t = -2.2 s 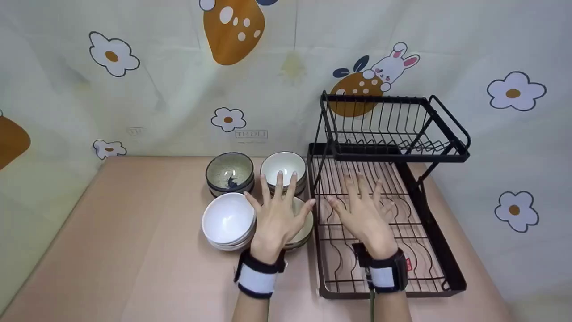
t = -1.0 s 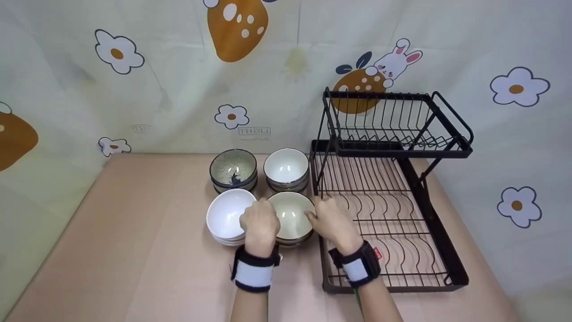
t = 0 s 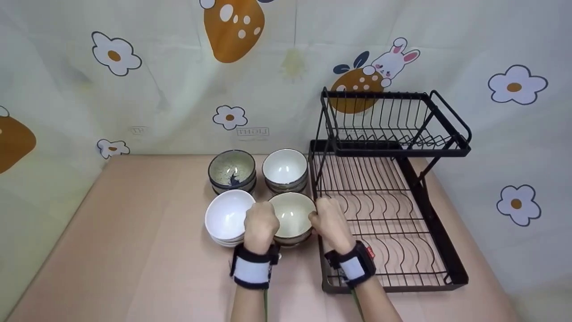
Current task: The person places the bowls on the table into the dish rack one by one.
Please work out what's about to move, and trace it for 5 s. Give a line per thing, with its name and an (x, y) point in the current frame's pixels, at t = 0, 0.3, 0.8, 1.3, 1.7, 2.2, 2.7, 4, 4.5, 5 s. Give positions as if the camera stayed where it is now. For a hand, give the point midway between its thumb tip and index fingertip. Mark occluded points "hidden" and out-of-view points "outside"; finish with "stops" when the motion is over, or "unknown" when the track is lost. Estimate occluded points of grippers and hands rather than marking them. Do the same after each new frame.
cream bowl with dark rim: (291, 216) (296, 209) (311, 196) (320, 195) (331, 198) (339, 196) (349, 196) (358, 184) (351, 175) (339, 171)
left hand: (265, 220) (269, 220) (277, 204) (286, 202) (296, 204) (306, 201) (318, 208) (316, 225) stops
right hand: (313, 218) (318, 208) (338, 193) (346, 194) (350, 192) (354, 187) (365, 183) (361, 179) (348, 183) (337, 179)

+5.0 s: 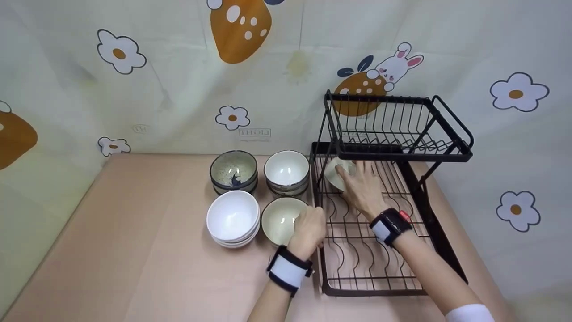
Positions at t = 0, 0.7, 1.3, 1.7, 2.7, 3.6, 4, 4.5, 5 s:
right hand: (338, 182) (331, 173) (330, 171) (329, 170) (329, 171) (328, 172) (329, 177) (330, 183) (334, 195)

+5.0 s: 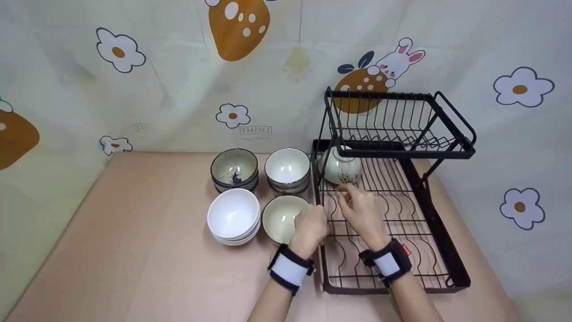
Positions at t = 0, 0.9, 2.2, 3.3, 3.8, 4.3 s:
cream bowl with dark rim: (284, 219) (289, 218) (298, 211) (328, 212) (343, 213) (359, 205)
left hand: (319, 225) (300, 243) (302, 243) (330, 243) (333, 245) (319, 250)
right hand: (335, 193) (336, 196) (334, 195) (342, 197) (353, 194) (371, 190)

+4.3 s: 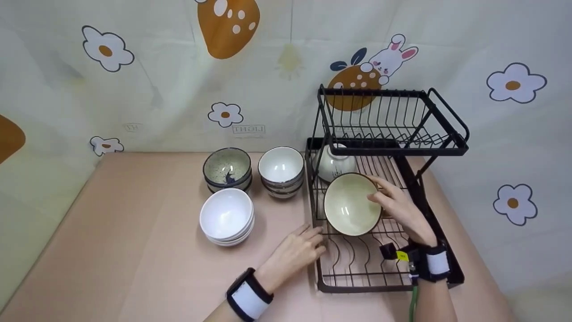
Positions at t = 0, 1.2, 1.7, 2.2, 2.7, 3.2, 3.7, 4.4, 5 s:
cream bowl with dark rim: (353, 204) (367, 206) (371, 190) (374, 174) (375, 169) stops
right hand: (365, 189) (368, 192) (368, 191) (370, 182) (366, 177) (365, 170) (362, 169) (363, 173) (358, 183)

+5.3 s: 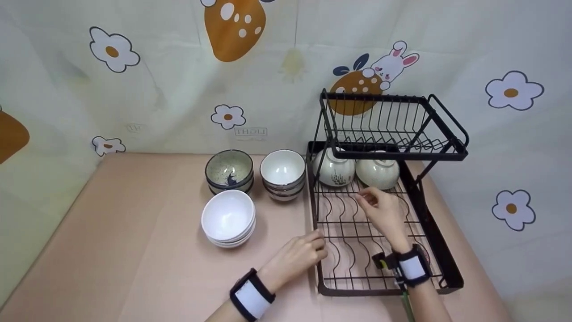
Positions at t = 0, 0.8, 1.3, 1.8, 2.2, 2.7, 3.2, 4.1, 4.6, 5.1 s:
white bowl with leaf pattern: (282, 168) (282, 168) (282, 168) (283, 166) (282, 167) (282, 167) (291, 169) (337, 195) (344, 194) (344, 194)
left hand: (318, 254) (318, 253) (302, 202) (285, 189) (284, 191) (285, 188) (287, 192) (323, 218) (334, 222) (338, 216)
right hand: (354, 198) (354, 206) (354, 206) (353, 206) (353, 207) (353, 207) (352, 205) (351, 195) (357, 192) (360, 187)

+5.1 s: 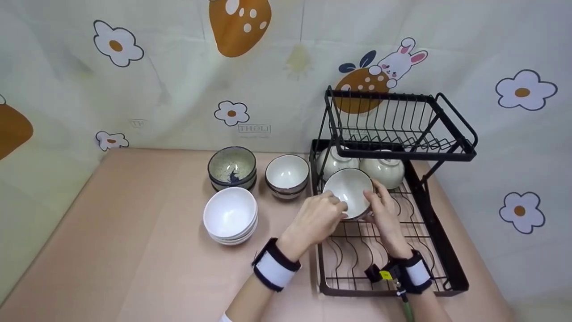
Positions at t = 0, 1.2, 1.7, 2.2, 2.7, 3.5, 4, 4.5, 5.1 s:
left hand: (341, 216) (319, 229) (319, 227) (318, 228) (319, 227) (313, 201) (293, 188) stops
right hand: (365, 187) (355, 191) (345, 195) (342, 196) (340, 197) (357, 190) (352, 196) stops

